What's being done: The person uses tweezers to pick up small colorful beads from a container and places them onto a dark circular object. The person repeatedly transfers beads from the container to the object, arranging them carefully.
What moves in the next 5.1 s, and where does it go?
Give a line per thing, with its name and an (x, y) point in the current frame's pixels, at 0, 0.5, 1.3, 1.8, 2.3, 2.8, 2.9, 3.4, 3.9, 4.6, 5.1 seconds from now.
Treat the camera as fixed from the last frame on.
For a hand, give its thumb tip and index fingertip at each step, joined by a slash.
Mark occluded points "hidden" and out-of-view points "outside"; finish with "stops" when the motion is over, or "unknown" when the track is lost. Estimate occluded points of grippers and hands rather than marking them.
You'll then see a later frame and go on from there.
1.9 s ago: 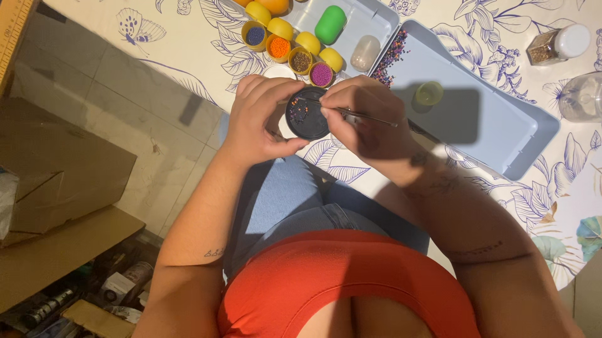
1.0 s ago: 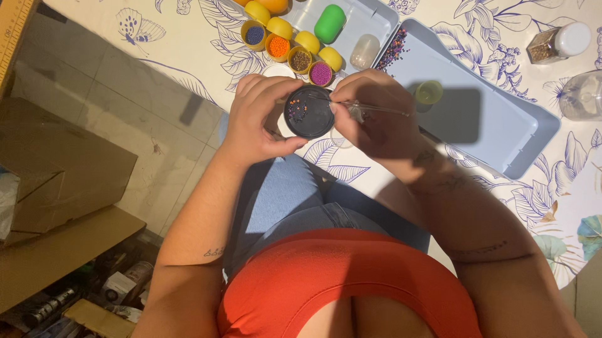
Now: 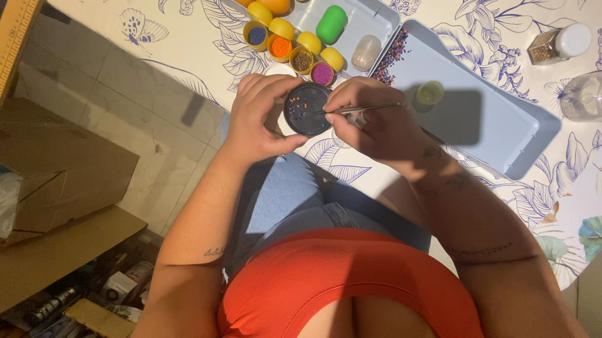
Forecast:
metal tweezers: (356, 109) (383, 87) (381, 89) (352, 117) (348, 116) (378, 93) (373, 93) (348, 118) stops
right hand: (328, 109)/(327, 114) (356, 85)/(355, 85) (354, 85)/(356, 79) (322, 117)/(322, 118) (322, 117)/(322, 118) (355, 84)/(356, 79) (352, 86)/(351, 79) (322, 118)/(320, 119) (321, 121)/(320, 124) stops

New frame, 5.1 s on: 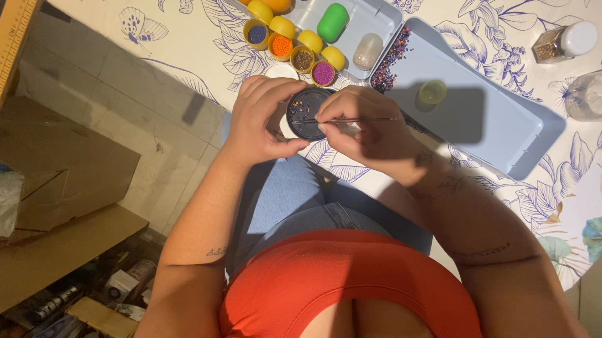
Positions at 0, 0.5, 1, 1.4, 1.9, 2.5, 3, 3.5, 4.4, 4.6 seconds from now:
round black lid: (309, 114) (313, 114) (309, 114) (309, 114) (308, 114) (308, 111) (308, 112) (294, 100) (301, 100) (301, 100)
metal tweezers: (348, 120) (378, 99) (353, 116) (345, 118) (345, 119) (382, 95) (389, 97) (377, 106) (362, 115) (350, 122)
left hand: (317, 149)/(304, 81) (311, 142)/(304, 88) (317, 150)/(305, 81) (318, 149)/(305, 82) (319, 148)/(305, 81) (308, 141)/(297, 84) (308, 140)/(296, 84) (289, 134)/(276, 66) (301, 132)/(283, 69) (302, 136)/(283, 67)
right hand: (321, 123)/(320, 124) (350, 90)/(352, 85) (325, 115)/(326, 118) (322, 116)/(321, 119) (321, 118)/(322, 119) (356, 86)/(355, 83) (355, 96)/(355, 91) (347, 106)/(350, 97) (330, 118)/(332, 116) (322, 121)/(326, 120)

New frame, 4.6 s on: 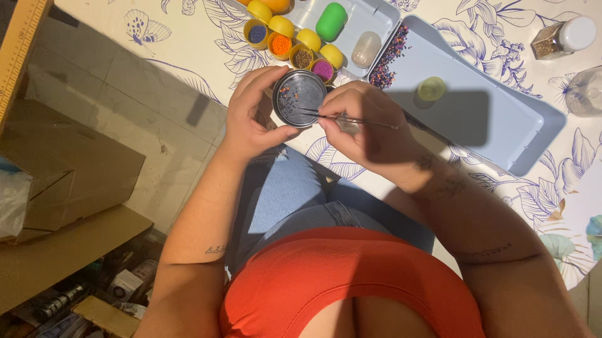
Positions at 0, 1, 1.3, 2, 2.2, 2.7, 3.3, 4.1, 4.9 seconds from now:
round black lid: (300, 98) (290, 93) (284, 92) (288, 96) (288, 97) (289, 96) (294, 99) stops
metal tweezers: (348, 118) (347, 83) (362, 88) (329, 104) (325, 105) (330, 104) (347, 84) (334, 86) (365, 81)
left hand: (302, 132)/(282, 65) (289, 123)/(275, 66) (282, 121)/(269, 66) (293, 127)/(274, 64) (293, 128)/(274, 65) (295, 128)/(276, 67) (293, 127)/(281, 73) stops
right hand: (320, 117)/(324, 116) (323, 70)/(322, 67) (325, 79)/(322, 74) (301, 100)/(303, 104) (300, 98)/(301, 104) (302, 98)/(304, 101) (327, 69)/(324, 66) (314, 70)/(314, 66) (329, 79)/(331, 76)

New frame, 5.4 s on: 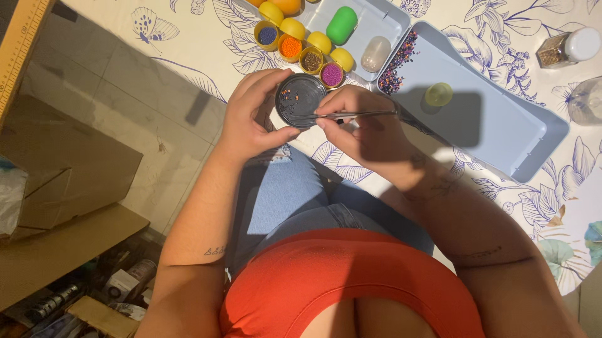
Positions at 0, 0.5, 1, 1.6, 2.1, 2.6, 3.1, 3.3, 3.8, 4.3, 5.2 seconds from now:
round black lid: (301, 100) (302, 101) (302, 102) (300, 101) (301, 102) (302, 102) (302, 102) (302, 102) (304, 103) (285, 87) (273, 69)
metal tweezers: (346, 115) (367, 103) (360, 86) (336, 115) (339, 116) (344, 116) (340, 115) (345, 114) (355, 95) (386, 73) (322, 76)
left hand: (304, 131)/(288, 70) (306, 131)/(288, 70) (301, 130)/(289, 75) (305, 132)/(289, 71) (307, 132)/(289, 70) (307, 132)/(290, 69) (308, 132)/(291, 71) (307, 132)/(290, 71) (302, 132)/(290, 77) (288, 121)/(266, 62) (282, 101)/(252, 40)
right hand: (318, 119)/(320, 113) (332, 100)/(331, 97) (336, 74)/(336, 69) (312, 113)/(309, 117) (315, 116)/(315, 118) (317, 116)/(316, 119) (316, 115)/(315, 118) (319, 109)/(317, 115) (337, 78)/(332, 80) (348, 70)/(349, 63) (295, 76)/(307, 75)

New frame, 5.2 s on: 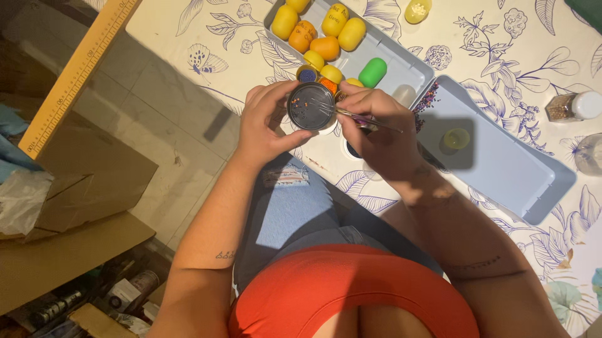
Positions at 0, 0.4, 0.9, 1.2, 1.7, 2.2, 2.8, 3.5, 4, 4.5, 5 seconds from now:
metal tweezers: (359, 118) (352, 123) (351, 123) (358, 124) (355, 122) (357, 123) (375, 119) (351, 123) (355, 124) (363, 118) (343, 130)
left hand: (316, 135)/(296, 81) (318, 135)/(296, 83) (318, 137)/(298, 83) (318, 139)/(300, 86) (315, 141)/(300, 89) stops
right hand: (334, 116)/(346, 115) (332, 121)/(341, 120) (330, 116)/(338, 120) (335, 117)/(341, 122) (335, 116)/(345, 124) (336, 115)/(343, 123) (347, 107)/(355, 112) (331, 119)/(340, 121) (334, 116)/(343, 122) (349, 105)/(353, 108) (328, 124)/(336, 129)

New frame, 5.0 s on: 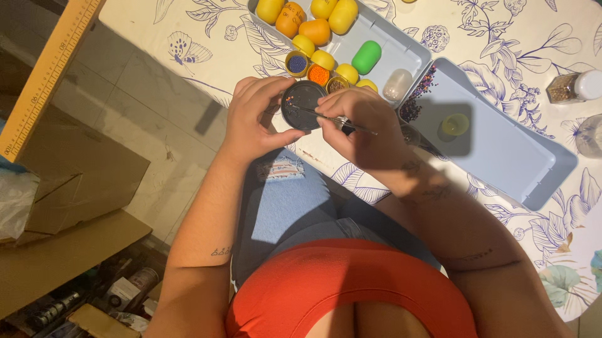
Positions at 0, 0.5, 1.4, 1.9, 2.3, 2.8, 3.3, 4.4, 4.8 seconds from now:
metal tweezers: (336, 120) (336, 120) (359, 106) (334, 112) (337, 115) (363, 103) (336, 114) (337, 115) (341, 111)
right hand: (320, 114)/(328, 119) (319, 113)/(328, 118) (338, 92)/(343, 96) (321, 110)/(329, 109) (321, 108)/(329, 109) (343, 91)/(350, 95) (320, 106)/(325, 111) (321, 111)/(328, 113) (324, 108)/(332, 109)

